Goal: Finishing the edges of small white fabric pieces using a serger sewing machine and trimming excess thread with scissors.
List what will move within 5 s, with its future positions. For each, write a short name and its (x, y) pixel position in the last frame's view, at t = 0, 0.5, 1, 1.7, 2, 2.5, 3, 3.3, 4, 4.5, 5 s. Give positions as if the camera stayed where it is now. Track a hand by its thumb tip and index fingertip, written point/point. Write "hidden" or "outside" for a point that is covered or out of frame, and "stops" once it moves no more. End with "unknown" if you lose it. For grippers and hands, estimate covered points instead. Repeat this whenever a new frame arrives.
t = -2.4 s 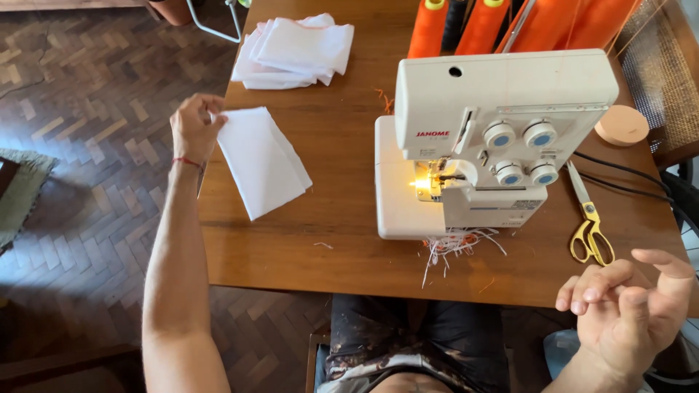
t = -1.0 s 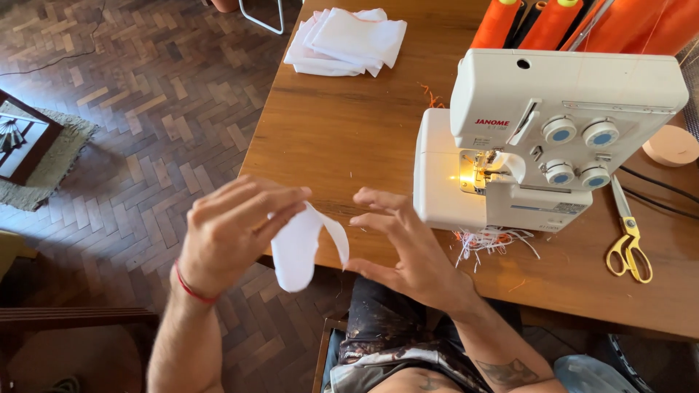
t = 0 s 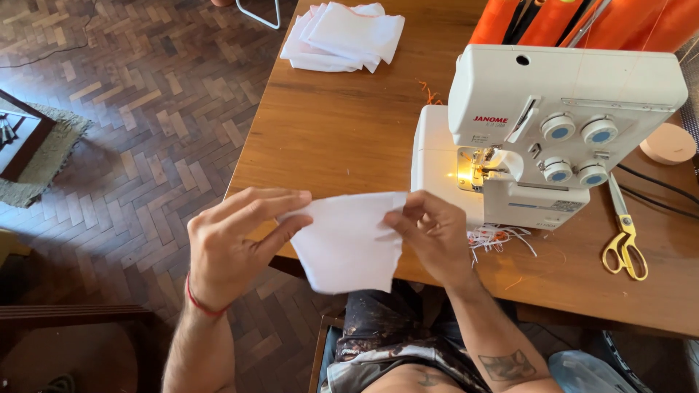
small white fabric piece: (349, 240) (350, 231) (381, 246) (387, 223) (392, 234) (407, 227) (391, 231) (396, 248) (428, 213) (439, 228) (450, 232)
left hand: (312, 219)/(305, 204) (329, 214)/(311, 177) (342, 207)/(337, 167) (383, 233)/(371, 219) (353, 212)/(366, 219) (384, 229)/(387, 220) (385, 219)/(390, 217) (386, 211)/(391, 214) (452, 180)/(449, 172) (458, 190)/(458, 182) (464, 201)/(463, 201)
right hand: (384, 219)/(388, 220) (381, 210)/(389, 193) (414, 216)/(418, 169) (397, 218)/(406, 202) (429, 206)/(438, 205) (415, 216)/(439, 230) (409, 221)/(416, 192) (427, 238)/(427, 223) (452, 253)/(449, 259) (459, 273)/(457, 282) (463, 273)/(462, 284)

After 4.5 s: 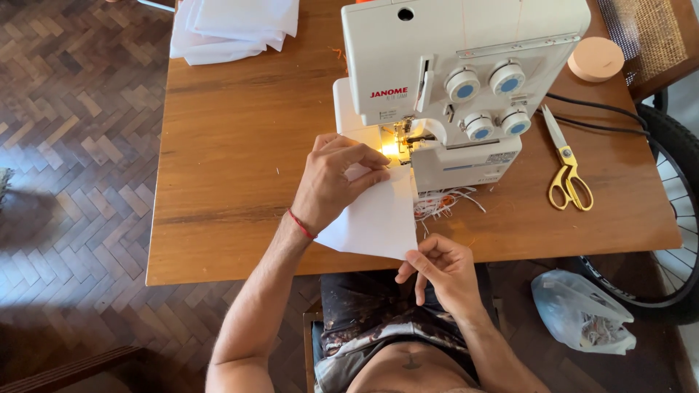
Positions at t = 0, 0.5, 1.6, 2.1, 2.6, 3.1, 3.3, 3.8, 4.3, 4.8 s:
small white fabric piece: (377, 215) (388, 218) (396, 212) (393, 216) (395, 215) (389, 196) (388, 185) (386, 176) (384, 172) (383, 165)
left hand: (385, 173)/(383, 164) (391, 185)/(392, 184) (407, 188)/(399, 166) (403, 187)/(397, 165) (403, 185)/(396, 161) (402, 180)/(391, 153) (403, 182)/(390, 152) (404, 181)/(389, 142) (405, 187)/(384, 136) (409, 185)/(382, 134)
right hand: (409, 254)/(409, 264) (413, 254)/(415, 264) (430, 159)/(433, 138) (410, 241)/(409, 247) (414, 236)/(414, 245) (415, 224)/(412, 231) (414, 220)/(412, 228) (414, 209)/(414, 223) (413, 202)/(415, 220) (417, 195)/(415, 192)

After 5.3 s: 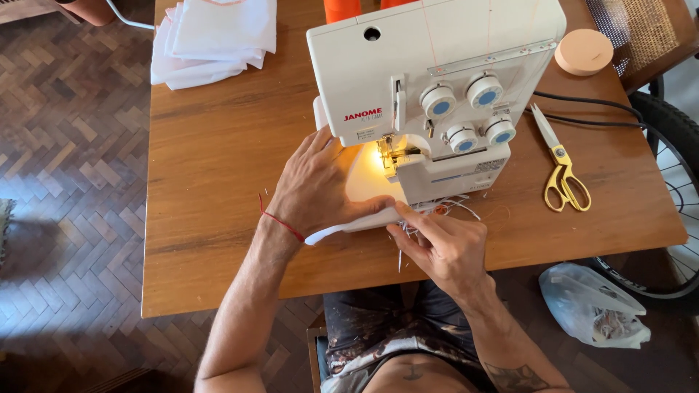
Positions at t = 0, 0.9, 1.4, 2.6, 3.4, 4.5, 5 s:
small white fabric piece: (363, 181) (354, 173) (350, 167) (321, 180) (303, 178) (313, 192) (303, 201)
gold-handled scissors: (562, 162) (562, 162) (562, 162) (560, 169) (614, 206) (378, 211) (370, 267)
left hand: (393, 200)/(359, 151) (383, 199)/(372, 139) (382, 192)/(376, 126) (368, 168)/(364, 106) (345, 144)/(331, 100) (295, 153)/(301, 152) (277, 165)/(269, 157)
right hand: (396, 224)/(398, 208) (383, 227)/(393, 190) (380, 231)/(391, 183) (557, 209)/(565, 203) (603, 242)/(654, 237) (407, 220)/(360, 233) (391, 305)/(367, 303)

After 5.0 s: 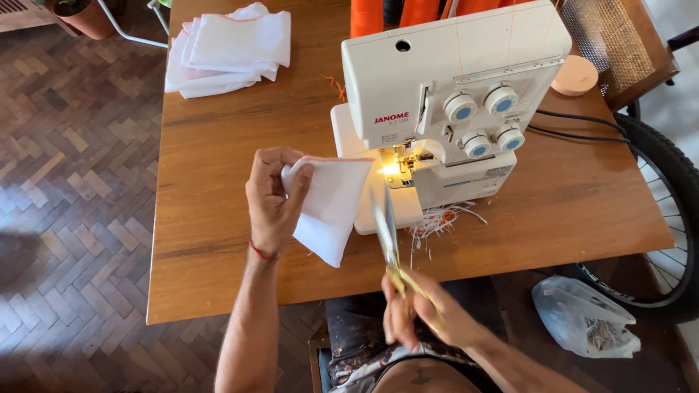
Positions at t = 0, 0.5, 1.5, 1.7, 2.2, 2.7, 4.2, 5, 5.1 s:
small white fabric piece: (330, 203) (319, 241) (296, 255) (289, 247) (313, 236) (314, 249) (267, 254) (272, 278) (279, 284)
gold-handled scissors: (394, 267) (401, 272) (343, 221) (391, 232) (317, 288) (372, 270) (545, 195) (541, 188) (541, 188)
left hand: (306, 169)/(298, 161) (321, 212)/(320, 194) (232, 231)/(249, 240) (228, 224)/(246, 232) (257, 231)/(266, 236) (258, 241)/(265, 245) (298, 317)/(276, 269) (283, 322)/(273, 321) (302, 324)/(289, 323)
right hand: (421, 300)/(391, 303) (363, 318)/(377, 296) (307, 190)/(344, 200) (348, 234)/(379, 232) (334, 326)/(339, 315) (354, 341)/(370, 318) (535, 224)/(553, 209) (368, 344)/(355, 297) (335, 349)/(327, 290)

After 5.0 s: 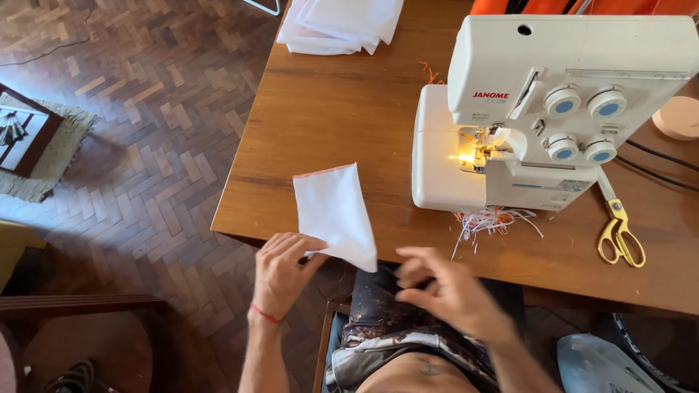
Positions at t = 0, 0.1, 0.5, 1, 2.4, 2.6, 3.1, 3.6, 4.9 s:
small white fabric piece: (334, 214) (340, 219) (347, 215) (362, 241) (424, 255) (431, 213) (446, 207) (455, 204) (457, 193)
left hand: (332, 255)/(325, 250) (349, 261)/(338, 256) (349, 263)/(349, 260) (348, 242)/(346, 231) (448, 204)/(439, 194) (451, 173)/(445, 162) (461, 185)/(466, 181) (472, 191)/(472, 174) (480, 179)/(480, 159)
right hand: (405, 295)/(403, 253) (374, 289)/(379, 240) (378, 243)/(379, 232) (383, 217)/(382, 218) (468, 241)/(494, 207) (468, 210)/(502, 180) (480, 205)/(486, 179) (488, 166)/(498, 148) (492, 159)/(498, 146)

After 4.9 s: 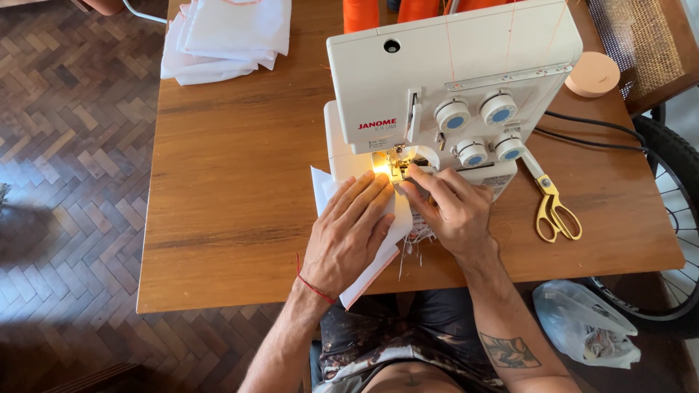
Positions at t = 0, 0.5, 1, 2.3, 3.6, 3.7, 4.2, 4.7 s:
small white fabric piece: (377, 231) (378, 234) (373, 239) (376, 263) (375, 249) (375, 248) (376, 240) (374, 233)
left hand: (397, 211)/(392, 189) (394, 212)/(392, 188) (395, 218)/(390, 190) (399, 221)/(390, 187) (400, 212)/(386, 175) (400, 211)/(386, 174) (402, 208)/(383, 168) (403, 203)/(380, 157)
right hand: (407, 181)/(410, 168) (409, 191)/(413, 171) (401, 236)/(421, 223) (402, 316)/(390, 314) (404, 300)/(401, 310) (404, 301)/(396, 304) (401, 304)/(395, 297) (392, 305)/(396, 289)

